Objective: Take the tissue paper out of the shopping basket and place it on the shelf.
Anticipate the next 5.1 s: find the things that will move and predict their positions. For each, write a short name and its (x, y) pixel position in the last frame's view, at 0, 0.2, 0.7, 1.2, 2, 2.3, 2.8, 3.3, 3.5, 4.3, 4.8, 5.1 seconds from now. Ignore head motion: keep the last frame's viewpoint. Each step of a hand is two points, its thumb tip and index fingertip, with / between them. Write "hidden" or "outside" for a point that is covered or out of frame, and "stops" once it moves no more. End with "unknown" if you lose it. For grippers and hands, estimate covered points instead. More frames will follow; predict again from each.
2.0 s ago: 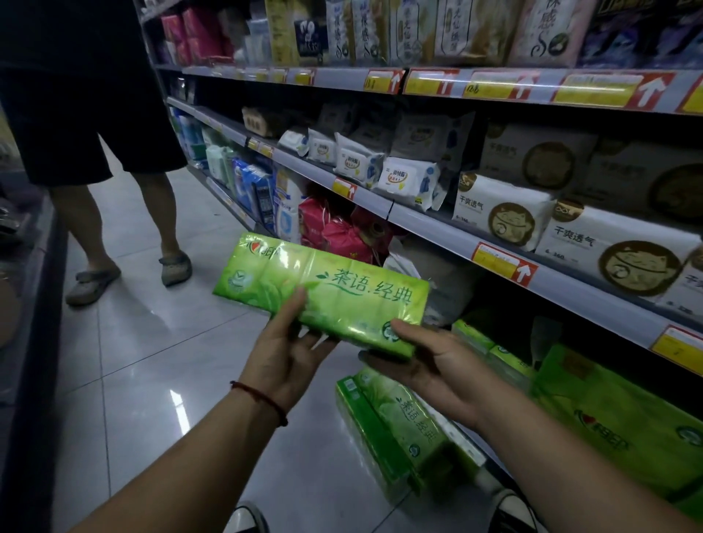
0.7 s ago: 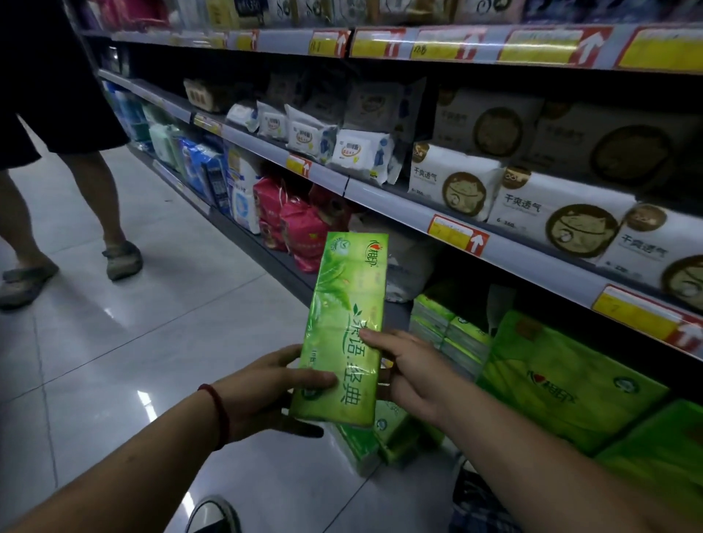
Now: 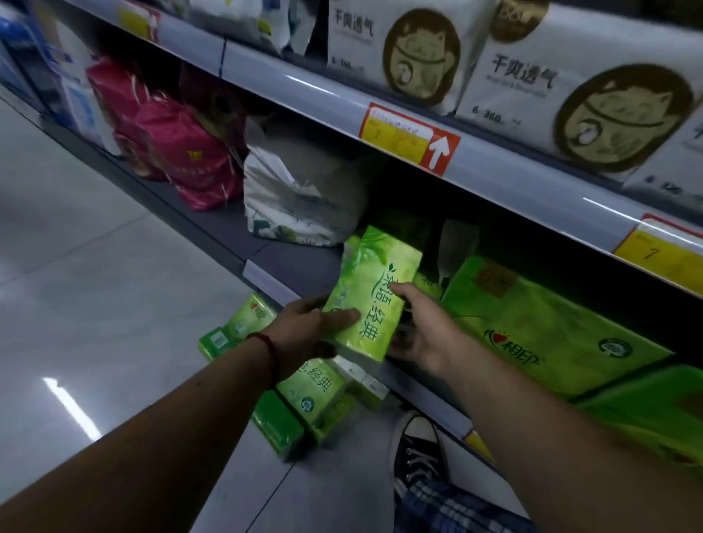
green tissue pack: (376, 288) (392, 286) (413, 272) (424, 257) (425, 267) stops
green tissue pack: (255, 398) (255, 398) (255, 398) (255, 398) (246, 391) (229, 392) (218, 407) (127, 358) (75, 306) (55, 294) (138, 278) (163, 290)
left hand: (355, 318)/(355, 311) (375, 298)/(356, 292) (398, 283)/(378, 270) (385, 293)/(393, 266) (252, 394)/(224, 387) (270, 384)/(234, 405) (228, 420)/(219, 415) (134, 354)/(149, 350) outside/(3, 253) outside outside/(35, 327) outside/(91, 358)
right hand: (386, 284)/(379, 301) (405, 278)/(392, 292) (400, 280)/(391, 290) (416, 272)/(401, 275) (284, 401)/(289, 382) (269, 425)/(268, 400) (250, 414)/(266, 393) (195, 381)/(224, 354) (212, 319)/(226, 294) (273, 234)/(264, 216) (268, 207)/(280, 207) (191, 306)/(220, 291)

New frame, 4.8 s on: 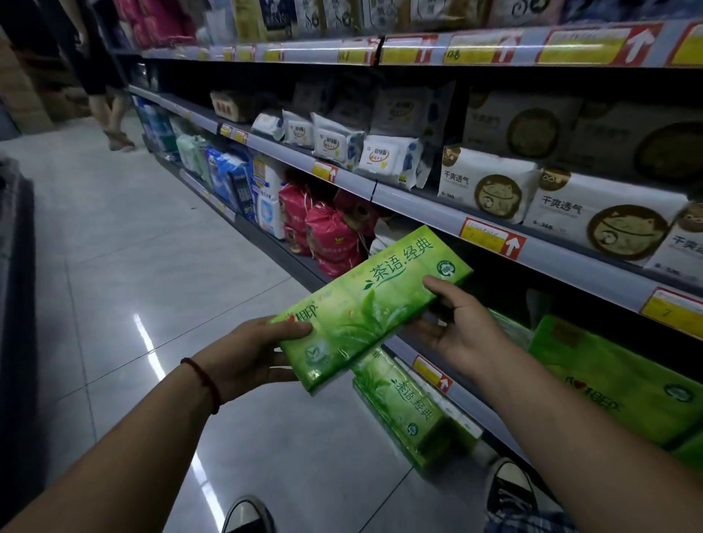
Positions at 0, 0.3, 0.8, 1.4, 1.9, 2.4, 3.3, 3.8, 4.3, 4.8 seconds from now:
green tissue pack: (371, 307) (377, 313) (420, 322) (444, 317) (454, 307) (465, 302) stops
green tissue pack: (398, 396) (398, 396) (398, 396) (398, 396) (398, 396) (398, 396) (398, 396) (392, 387) (373, 371) (340, 295)
left hand: (319, 332)/(323, 326) (335, 355)/(335, 345) (388, 362)/(390, 356) (426, 329)/(427, 337) (433, 323)/(433, 317) (453, 329)/(451, 303) (390, 363)/(392, 363) (399, 398)/(393, 403) (374, 376)/(367, 381) (331, 298)/(332, 297)
right hand: (420, 279)/(419, 279) (384, 322)/(386, 320) (415, 344)/(418, 340) (446, 323)/(451, 326) (453, 311)/(452, 323) (476, 300)/(465, 315) (433, 360)/(438, 361) (415, 402)/(414, 380) (399, 382)/(390, 358) (399, 304)/(405, 303)

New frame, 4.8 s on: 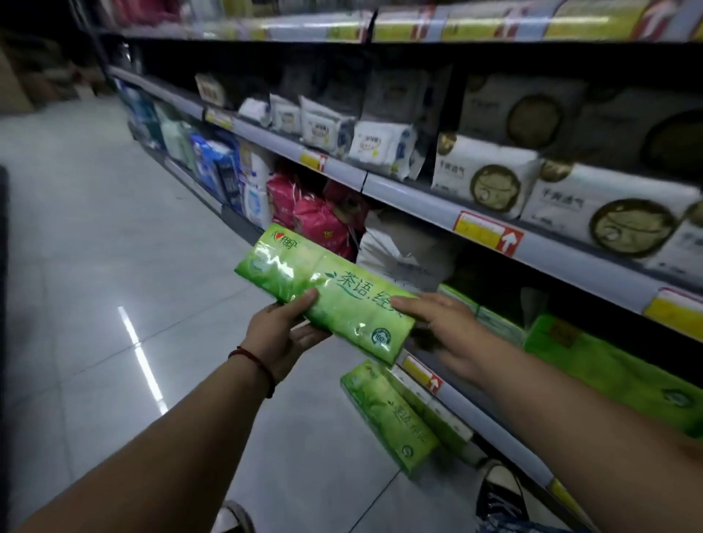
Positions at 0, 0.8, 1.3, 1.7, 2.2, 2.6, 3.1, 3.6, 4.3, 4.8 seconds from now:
green tissue pack: (326, 293) (356, 294) (390, 315) (469, 316) (491, 318) (495, 312) (504, 304) (509, 310) stops
green tissue pack: (389, 415) (389, 415) (389, 415) (389, 415) (389, 415) (389, 415) (389, 415) (389, 415) (383, 411) (351, 378)
left hand: (316, 296)/(317, 295) (336, 297)/(339, 290) (370, 344)/(373, 343) (451, 324)/(453, 319) (485, 324)/(477, 314) (490, 331)/(488, 305) (473, 331)/(485, 308) (386, 348)/(397, 334) (363, 390)/(340, 377) (318, 357)/(304, 366)
right hand: (389, 303)/(395, 302) (379, 304)/(375, 307) (402, 319)/(399, 329) (471, 324)/(472, 327) (494, 319)/(485, 336) (505, 309)/(486, 314) (497, 319)/(493, 315) (442, 362)/(438, 348) (403, 443)/(416, 442) (391, 390)/(407, 364)

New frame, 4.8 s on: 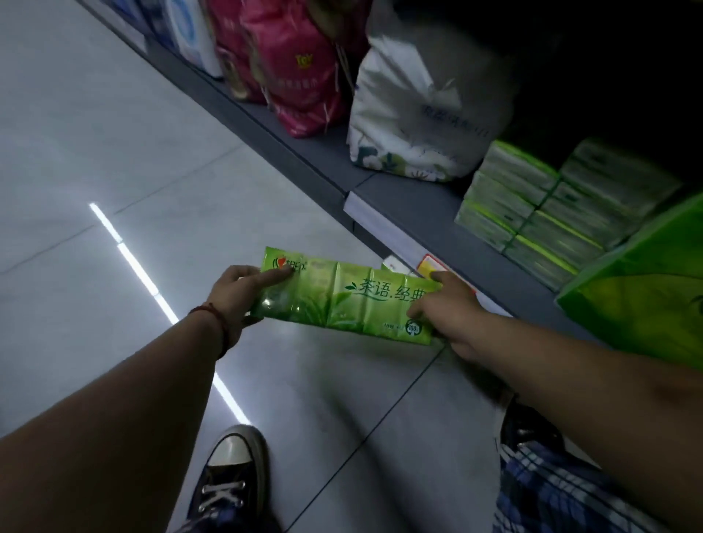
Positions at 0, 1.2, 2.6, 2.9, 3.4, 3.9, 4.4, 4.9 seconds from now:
green tissue pack: (347, 297) (395, 165) (512, 154) (523, 145) stops
green tissue pack: (398, 267) (398, 267) (398, 267) (398, 267) (398, 267) (398, 267) (398, 267) (431, 311)
left hand: (295, 265)/(278, 277) (287, 235)/(303, 233) (506, 155)/(498, 171) (533, 183)/(521, 147) (489, 194)/(508, 149) (423, 271)/(426, 239) (411, 320)/(425, 285) (401, 327)/(423, 280)
right hand: (406, 308)/(427, 270) (509, 109)/(487, 136) (551, 147)/(537, 162) (561, 157)/(539, 175) (544, 179)/(539, 158) (465, 305)/(467, 272) (451, 357)/(454, 310) (449, 357)/(454, 315)

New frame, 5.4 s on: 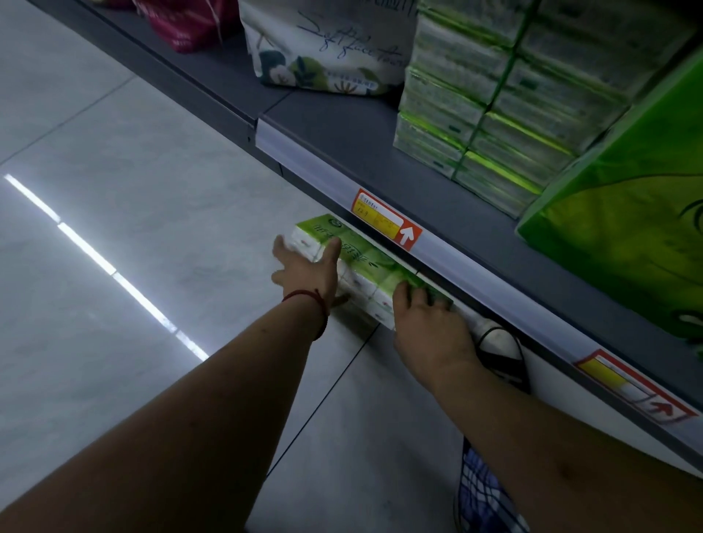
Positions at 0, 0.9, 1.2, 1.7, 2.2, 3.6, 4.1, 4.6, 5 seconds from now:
green tissue pack: (362, 269) hidden hidden hidden hidden hidden outside outside outside
left hand: (335, 240)/(283, 235) outside/(30, 21) unknown
right hand: (400, 328)/(408, 279) (377, 187)/(417, 192) unknown

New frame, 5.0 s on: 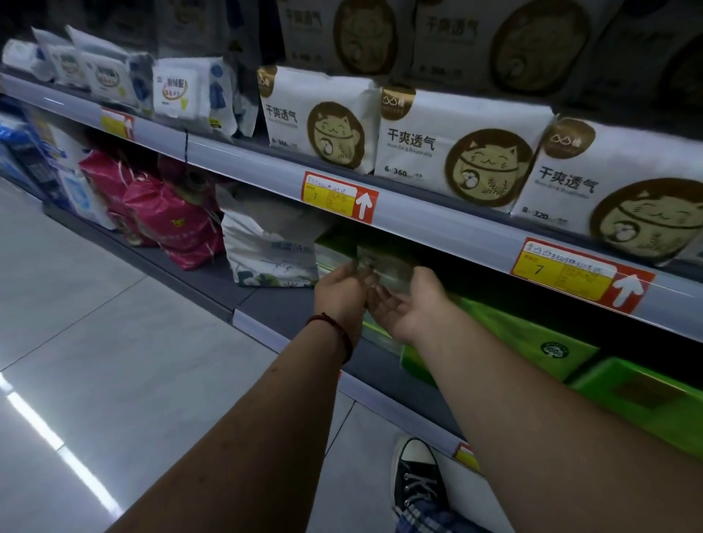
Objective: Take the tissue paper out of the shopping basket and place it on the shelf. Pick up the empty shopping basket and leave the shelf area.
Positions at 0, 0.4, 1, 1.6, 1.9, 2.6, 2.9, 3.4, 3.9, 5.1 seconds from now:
left hand: (366, 298)/(363, 268) (356, 299)/(371, 262) (414, 333)/(393, 283) unknown
right hand: (402, 267)/(376, 277) (381, 283)/(378, 279) (460, 376)/(470, 309) unknown

